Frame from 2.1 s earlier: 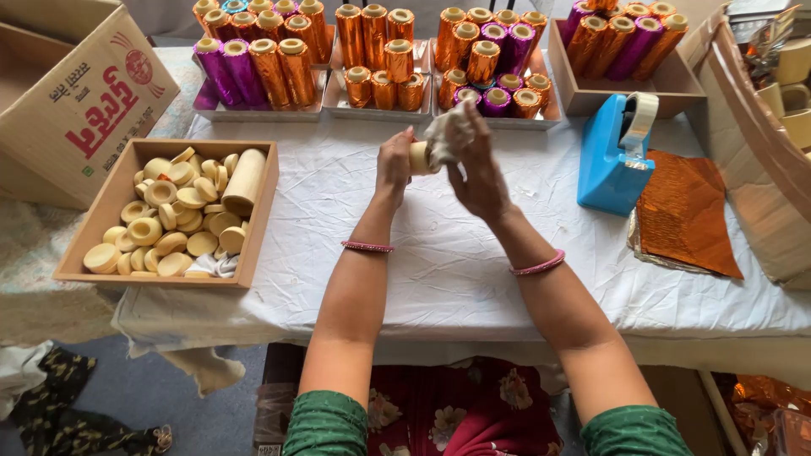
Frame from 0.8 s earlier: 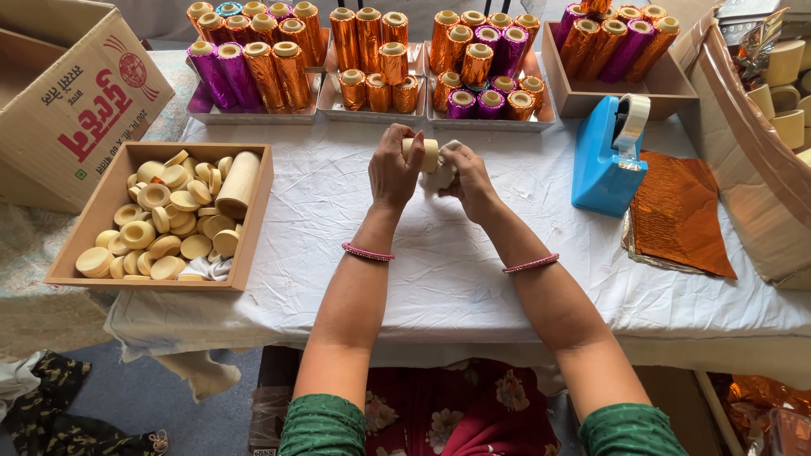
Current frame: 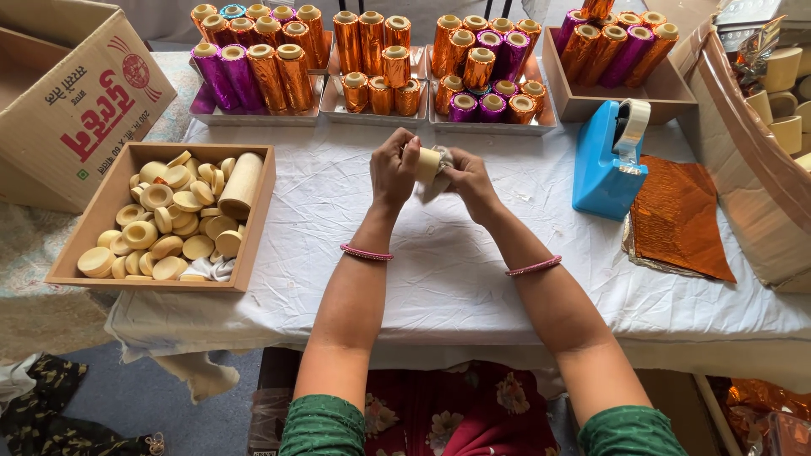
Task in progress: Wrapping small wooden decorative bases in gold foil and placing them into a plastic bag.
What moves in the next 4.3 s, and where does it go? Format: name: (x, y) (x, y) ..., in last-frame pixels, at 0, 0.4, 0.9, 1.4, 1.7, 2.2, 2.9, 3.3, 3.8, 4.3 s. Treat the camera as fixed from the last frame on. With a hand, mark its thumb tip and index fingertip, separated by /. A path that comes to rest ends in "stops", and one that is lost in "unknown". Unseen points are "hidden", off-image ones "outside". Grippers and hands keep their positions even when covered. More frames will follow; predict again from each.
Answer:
pale wooden cylinder: (423, 163) (417, 172) (421, 166) (416, 168) (407, 156) (422, 158) (408, 161) (428, 163) (426, 156) (439, 151)
white wiping cloth: (440, 176) (438, 158) (444, 168) (441, 158) (433, 147) (438, 152) (424, 152) (446, 184) (443, 176) (458, 173)
left hand: (415, 138)/(416, 149) (414, 146)/(424, 159) (425, 142)/(417, 158) (399, 135)/(405, 151) (390, 133)/(399, 146) (404, 139)/(413, 145) (403, 139)/(418, 149) (418, 134)/(419, 147) (433, 137)/(416, 138) (446, 154)/(431, 133)
right hand: (438, 166)/(430, 154) (436, 171)/(421, 158) (439, 167)/(437, 149) (433, 177)/(422, 176) (418, 181)/(412, 158) (420, 180)/(422, 162) (419, 181)/(405, 155) (441, 161)/(441, 152) (452, 146)/(443, 150) (460, 147)/(451, 149)

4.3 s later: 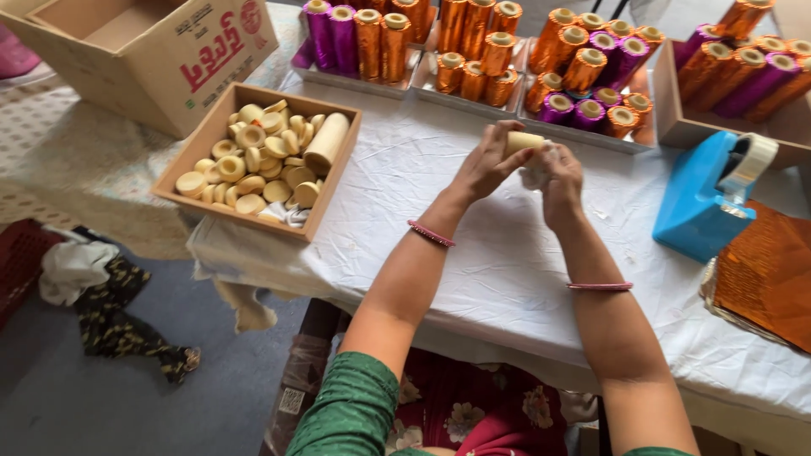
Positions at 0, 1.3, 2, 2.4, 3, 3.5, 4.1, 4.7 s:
pale wooden cylinder: (523, 146) (517, 146) (532, 149) (527, 161) (519, 158) (510, 154) (525, 150) (541, 147)
white wiping cloth: (537, 171) (538, 153) (539, 181) (539, 163) (534, 154) (531, 138) (529, 142) (550, 169)
left hand: (531, 149)/(519, 126) (509, 119)/(510, 134) (516, 126)/(525, 136) (530, 142)/(528, 151) (525, 140)/(520, 142) (501, 124)/(512, 131) (502, 133)/(516, 143) (552, 164)/(531, 123)
right hand: (546, 145)/(536, 146) (523, 161)/(523, 152) (553, 155)/(545, 158) (550, 152)/(547, 145) (536, 153)/(538, 143) (517, 159)/(517, 136) (515, 164)/(516, 147) (576, 137)/(552, 135)

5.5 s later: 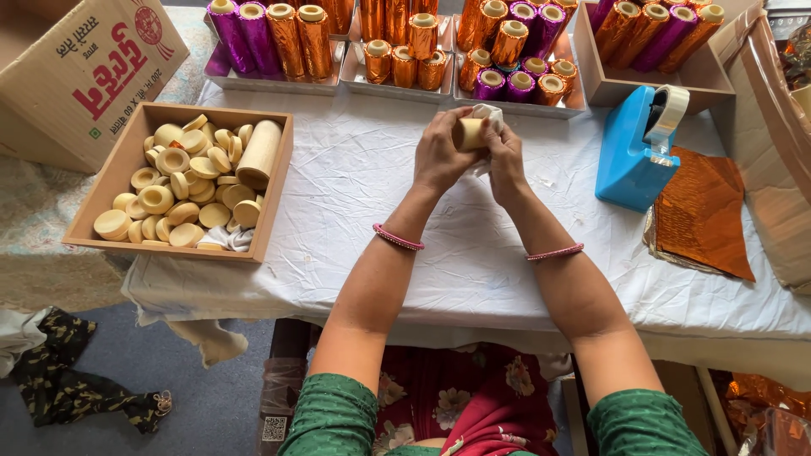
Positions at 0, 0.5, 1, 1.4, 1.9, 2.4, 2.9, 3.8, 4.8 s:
pale wooden cylinder: (471, 133) (456, 135) (442, 137) (447, 138) (452, 138) (441, 129) (436, 130) (442, 133) hidden
white wiping cloth: (488, 132) (475, 125) (453, 130) (451, 126) (460, 130) (451, 141) (449, 140) (454, 131) (451, 130)
left hand: (489, 151)/(469, 110) (471, 147)/(454, 115) (454, 139)/(447, 121) (453, 131)/(442, 116) (461, 142)/(453, 121) (454, 142)/(444, 116) (445, 137)/(436, 117) (457, 138)/(451, 126) (458, 139)/(448, 121)
right hand: (490, 119)/(474, 122) (472, 129)/(467, 130) (457, 148)/(450, 137) (454, 145)/(445, 129) (463, 140)/(466, 112) (446, 151)/(446, 142) (445, 156)/(437, 147) (454, 152)/(445, 142) (453, 150)/(444, 141)

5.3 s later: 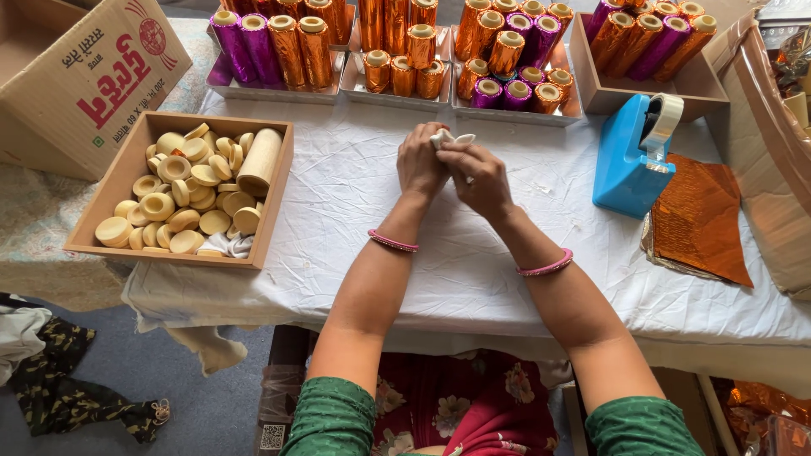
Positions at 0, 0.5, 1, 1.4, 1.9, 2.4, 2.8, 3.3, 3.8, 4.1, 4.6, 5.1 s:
white wiping cloth: (446, 139) (446, 139) (446, 139) (453, 134) (449, 136) (453, 136) (465, 137) (462, 134) (461, 136) (461, 132) (463, 135) (471, 137)
left hand: (452, 145)/(444, 130) (451, 144)/(442, 130) (449, 144)/(442, 131) (451, 143)/(444, 128) (455, 148)/(443, 119) (450, 145)/(442, 129) (460, 147)/(456, 134) (462, 151)/(452, 136) (461, 151)/(446, 138) (463, 150)/(454, 135) (458, 153)/(450, 135) (466, 155)/(460, 136)
right hand: (448, 160)/(439, 152) (448, 159)/(441, 150) (447, 158)/(439, 149) (452, 154)/(446, 144) (450, 157)/(442, 148) (450, 156)/(444, 147) (470, 146)/(463, 134) (463, 149)/(458, 137) (460, 154)/(452, 142) (467, 148)/(461, 135) (464, 149)/(459, 139) (477, 139)/(473, 129)

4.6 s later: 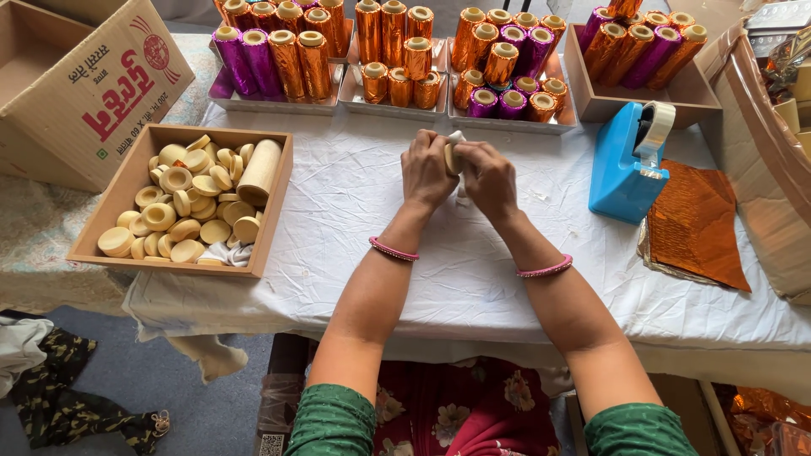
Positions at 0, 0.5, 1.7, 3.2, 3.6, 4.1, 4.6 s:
pale wooden cylinder: (450, 157) (456, 159) (433, 159) (446, 153) (432, 163) (447, 159) (442, 168)
white wiping cloth: (460, 143) (468, 145) (449, 141) (457, 194) (448, 173) (458, 190) (455, 187)
left hand: (456, 160)/(448, 143) (464, 162)/(457, 144) (436, 130)/(445, 136) (432, 129)/(436, 134) (431, 131)/(439, 151) (439, 129)/(440, 152) (433, 137)/(439, 155)

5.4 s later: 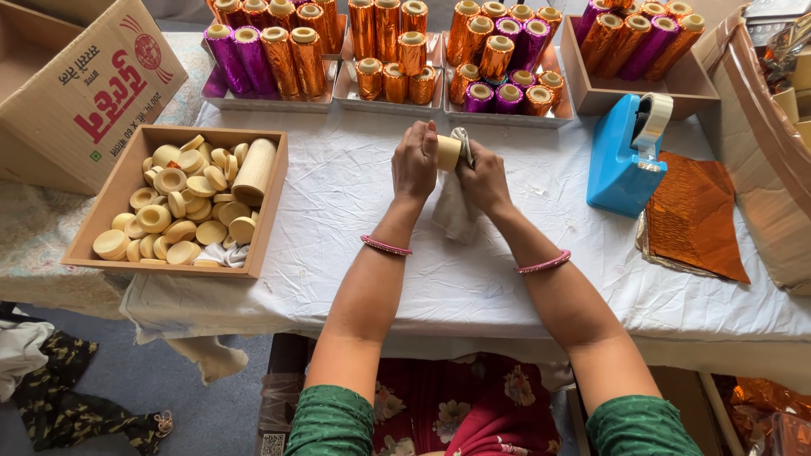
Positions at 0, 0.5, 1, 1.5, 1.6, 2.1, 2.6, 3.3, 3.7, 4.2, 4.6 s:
pale wooden cylinder: (444, 152) (430, 146) (419, 139) (427, 151) (445, 152) (430, 162) (451, 146) (428, 137) (427, 146) (426, 157) (439, 153)
white wiping cloth: (456, 196) (446, 179) (453, 173) (442, 152) (462, 147) (444, 158) (471, 148) (443, 149) (443, 149) (440, 160) (453, 164)
left hand: (430, 125)/(431, 136) (406, 115)/(423, 134) (393, 117)/(411, 128) (427, 122)/(439, 136) (431, 119)/(437, 143) (430, 129)/(439, 153) (438, 124)/(435, 125) (403, 112)/(425, 131) (413, 118)/(427, 134) (424, 125)/(435, 145) (423, 121)/(433, 134)
right hand: (457, 155)/(455, 146) (435, 166)/(441, 154) (435, 184)/(455, 149) (447, 162)/(438, 141) (459, 154)/(451, 138) (444, 163)/(443, 149) (471, 144)/(459, 136) (435, 160)/(440, 141) (448, 152)/(444, 138) (446, 160)/(439, 147) (453, 162)/(445, 148)

